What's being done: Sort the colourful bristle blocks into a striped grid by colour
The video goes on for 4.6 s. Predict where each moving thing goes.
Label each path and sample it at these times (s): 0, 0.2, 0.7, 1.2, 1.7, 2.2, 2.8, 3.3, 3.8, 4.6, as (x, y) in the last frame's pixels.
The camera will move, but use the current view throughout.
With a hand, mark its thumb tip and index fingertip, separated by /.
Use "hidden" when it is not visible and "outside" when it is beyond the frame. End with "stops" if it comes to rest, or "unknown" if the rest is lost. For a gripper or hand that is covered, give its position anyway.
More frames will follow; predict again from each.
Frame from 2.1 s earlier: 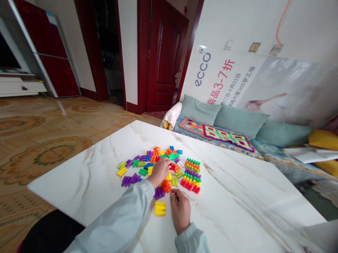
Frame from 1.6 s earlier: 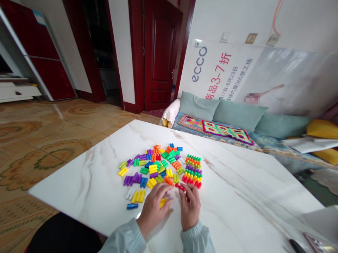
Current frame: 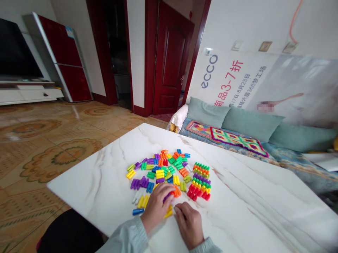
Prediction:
red bristle block: (165, 162) (165, 162) (168, 162) (178, 196) (182, 205) (181, 205) (177, 206) stops
left hand: (171, 195)/(176, 190) (167, 170)/(171, 166) (167, 165)/(171, 161) (177, 198)/(180, 193) (176, 207)/(183, 202) (175, 209)/(183, 201) (175, 209)/(180, 205) stops
right hand: (177, 208)/(174, 210) (176, 206)/(173, 211) (177, 205)/(175, 212) (182, 204)/(179, 197) (180, 205)/(180, 210) (180, 206)/(180, 207) (178, 208)/(176, 210) stops

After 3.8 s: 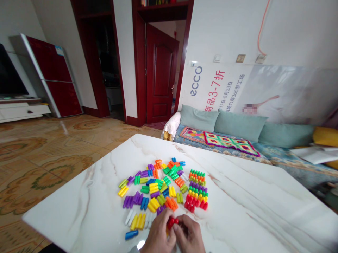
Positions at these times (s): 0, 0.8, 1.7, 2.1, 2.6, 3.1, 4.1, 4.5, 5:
red bristle block: (172, 221) (172, 222) (173, 220) (173, 221) (173, 221) (172, 221) (205, 209) (201, 211) (200, 211)
left hand: (171, 226)/(175, 219) (171, 226)/(175, 218) (172, 227)/(178, 221) (172, 226)/(177, 220) (172, 226)/(177, 219) (172, 226)/(178, 219) (171, 224)/(178, 212) (170, 223)/(178, 212) (171, 221)/(178, 215)
right hand: (174, 224)/(173, 227) (174, 224)/(173, 228) (175, 222)/(173, 228) (176, 222)/(173, 227) (175, 222)/(173, 226) (176, 222)/(174, 227) (205, 213)/(204, 210) (201, 211)/(202, 212) (190, 216)/(188, 217)

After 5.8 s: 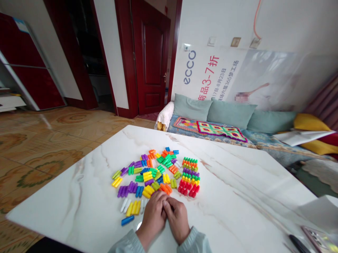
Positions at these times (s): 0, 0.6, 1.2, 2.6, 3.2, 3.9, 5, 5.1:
white bristle block: (178, 165) (178, 165) (178, 165) (178, 165) (178, 165) (174, 161) (190, 217) (188, 205)
left hand: (164, 203)/(170, 199) (165, 202)/(170, 200) (165, 202)/(170, 200) (138, 220)/(137, 197) (152, 207)/(148, 185) (150, 208)/(148, 186) (150, 205)/(147, 187) (150, 204)/(147, 186)
right hand: (164, 201)/(162, 207) (164, 201)/(162, 209) (164, 200)/(162, 208) (163, 201)/(165, 211) (174, 174)/(173, 174) (175, 160)/(176, 156) (192, 220)/(191, 219) (190, 209)/(187, 207)

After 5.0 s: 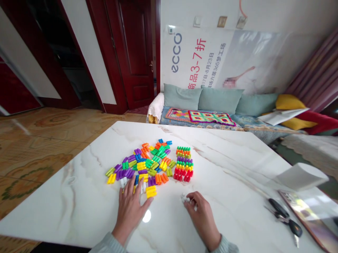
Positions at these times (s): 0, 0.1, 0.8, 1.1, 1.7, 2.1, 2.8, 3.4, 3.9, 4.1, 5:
white bristle block: (185, 199) (183, 189) (178, 184) stops
white three-peg bristle block: (144, 187) (144, 187) (144, 187) (144, 187) (140, 190) (157, 196) (190, 186) (187, 185) stops
small white bristle block: (124, 182) (124, 182) (124, 182) (124, 182) (124, 182) (124, 182) (124, 182) (124, 182) (124, 180) (122, 182) (172, 204)
left hand: (148, 194)/(143, 179) (148, 194)/(143, 179) (142, 191)/(136, 178) (129, 192)/(129, 181) (141, 194)/(145, 184) (157, 202)/(158, 193) (166, 199)/(170, 194) (160, 196)/(165, 191) (124, 184)/(123, 176) (122, 185)/(123, 177) (172, 207)/(172, 203)
right hand: (188, 202)/(186, 201) (185, 192)/(182, 191) (184, 187)/(182, 182) (173, 198)/(170, 200) (172, 197)/(170, 199) (171, 205)/(168, 193) (195, 188)/(195, 186) (193, 187)/(194, 182) (193, 186)/(194, 183) (193, 186)/(194, 184) (177, 205)/(169, 201)

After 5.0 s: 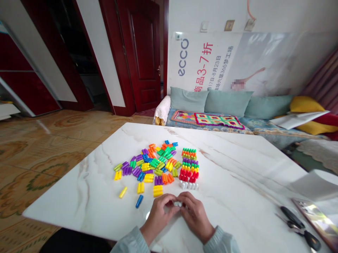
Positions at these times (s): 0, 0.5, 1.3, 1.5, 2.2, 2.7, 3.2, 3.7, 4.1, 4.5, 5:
white three-peg bristle block: (193, 186) (193, 186) (188, 188) (187, 188) (186, 184) (189, 185) (191, 187) (190, 187) (190, 186) (189, 186) (189, 183)
small white bristle block: (178, 204) (206, 187) (195, 187) (196, 186) (196, 185) (196, 185) (198, 187) (195, 184) stops
left hand: (178, 207)/(178, 203) (179, 191)/(181, 178) (176, 187)/(183, 179) (179, 193)/(185, 180) (176, 186)/(181, 182) (179, 186)/(183, 180) (179, 186)/(185, 178) stops
right hand: (182, 205)/(174, 201) (209, 187)/(206, 184) (197, 189)/(193, 184) (198, 188)/(195, 182) (191, 181)/(185, 177) (195, 186)/(196, 183) (199, 187)/(197, 184) (196, 185)/(195, 182) (200, 186)/(198, 180) (190, 188)/(190, 185) (194, 184)/(193, 181)

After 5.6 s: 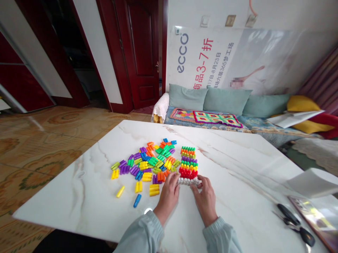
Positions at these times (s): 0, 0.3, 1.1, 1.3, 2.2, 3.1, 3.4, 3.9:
yellow three-peg bristle block: (154, 190) (154, 190) (154, 190) (150, 200) (120, 199) stops
green three-peg bristle block: (192, 149) (192, 149) (189, 146) (182, 141) (182, 141) (182, 141) (182, 141) (169, 144)
left hand: (176, 185)/(181, 174) (177, 187)/(181, 174) (184, 190)/(180, 169) (176, 184)/(170, 167) (184, 176)/(185, 163) (147, 194)/(153, 180) stops
right hand: (194, 183)/(196, 177) (192, 184)/(200, 173) (188, 149)/(184, 148) (173, 147)/(164, 147) (190, 163)/(185, 165) (185, 166)/(185, 166) (189, 144)/(191, 143) (171, 139)/(170, 141)

